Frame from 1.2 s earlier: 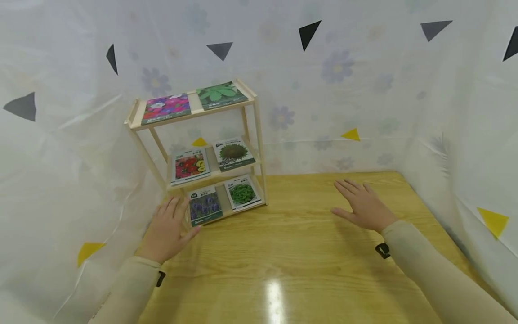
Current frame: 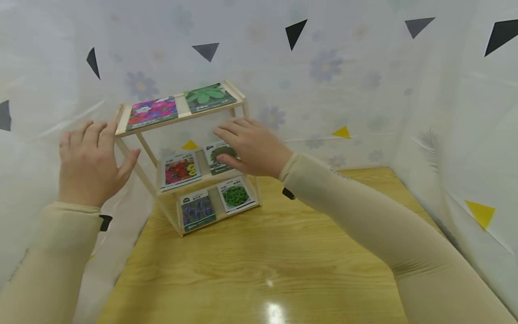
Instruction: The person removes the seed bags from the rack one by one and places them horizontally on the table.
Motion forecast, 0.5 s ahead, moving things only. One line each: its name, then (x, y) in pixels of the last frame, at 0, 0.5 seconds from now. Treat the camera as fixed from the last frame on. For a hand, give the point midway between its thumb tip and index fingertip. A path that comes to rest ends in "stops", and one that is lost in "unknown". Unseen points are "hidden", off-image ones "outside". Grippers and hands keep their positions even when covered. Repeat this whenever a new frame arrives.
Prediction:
left hand: (127, 138) (140, 122)
right hand: (218, 145) (172, 126)

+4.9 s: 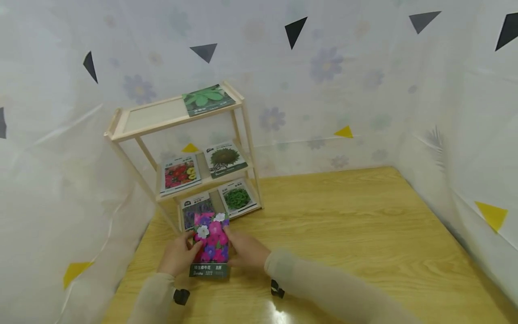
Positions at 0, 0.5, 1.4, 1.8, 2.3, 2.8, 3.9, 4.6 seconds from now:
pink and purple petunia seed bag: (210, 243) (208, 258) (200, 268) (197, 268) (193, 268) stops
left hand: (201, 237) (202, 253) (193, 267) (191, 269) (188, 269) (187, 269) (189, 226) (194, 177)
right hand: (226, 245) (221, 262) (213, 275) (210, 277) (206, 278) (205, 277) (231, 229) (259, 164)

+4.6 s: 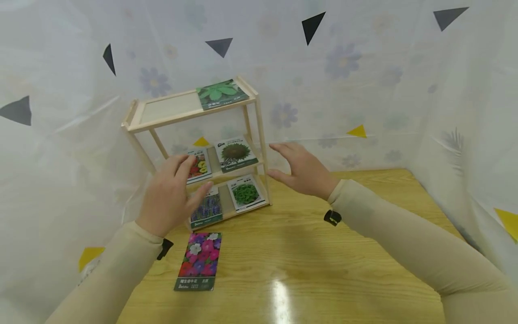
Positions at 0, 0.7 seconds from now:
left hand: (206, 170) (216, 119)
right hand: (271, 160) (250, 117)

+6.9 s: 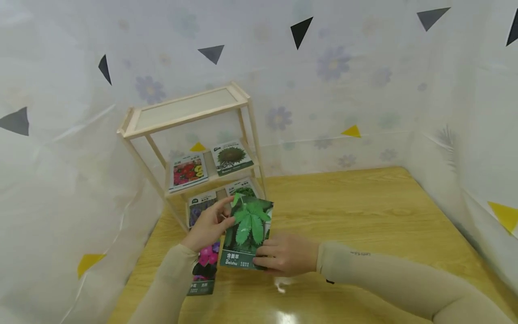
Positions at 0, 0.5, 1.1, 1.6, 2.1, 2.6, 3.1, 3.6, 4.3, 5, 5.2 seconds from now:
green mimosa leaf seed bag: (247, 232) (240, 249) (241, 258) (241, 262) (239, 261) (237, 261) stops
left hand: (238, 207) (230, 225) (230, 237) (229, 243) (234, 253) (236, 265) (236, 265) (235, 264) (235, 262) (208, 208) (195, 190)
right hand: (260, 269) (261, 274) (258, 290) (255, 287) (249, 285) (246, 284) (245, 283) (244, 283) (244, 282) (236, 228) (229, 210)

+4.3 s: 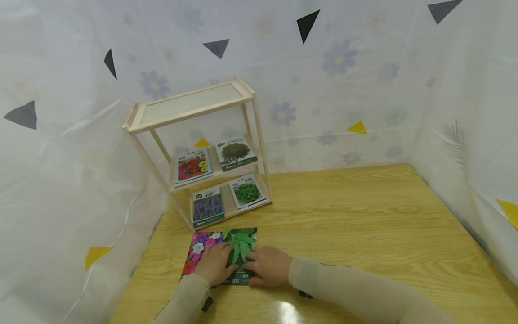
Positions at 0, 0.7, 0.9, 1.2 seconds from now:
left hand: (238, 257) (212, 203) (199, 185) (196, 170)
right hand: (247, 276) (240, 223) (233, 205) (222, 189)

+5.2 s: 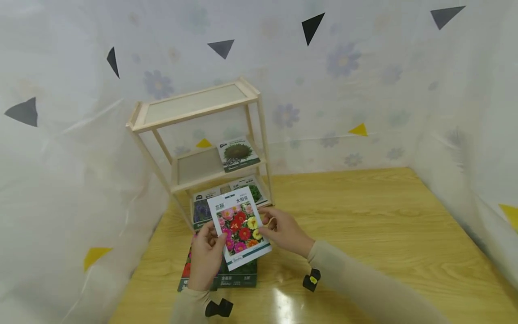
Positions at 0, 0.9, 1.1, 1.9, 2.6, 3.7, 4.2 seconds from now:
white seed bag with red and yellow flowers: (240, 228) (282, 242) (283, 240) (280, 247) (278, 249) stops
left hand: (226, 225) (265, 238) (273, 248) (275, 264) (274, 266) (274, 269) (273, 271)
right hand: (258, 221) (302, 231) (304, 230) (297, 224) (292, 228) stops

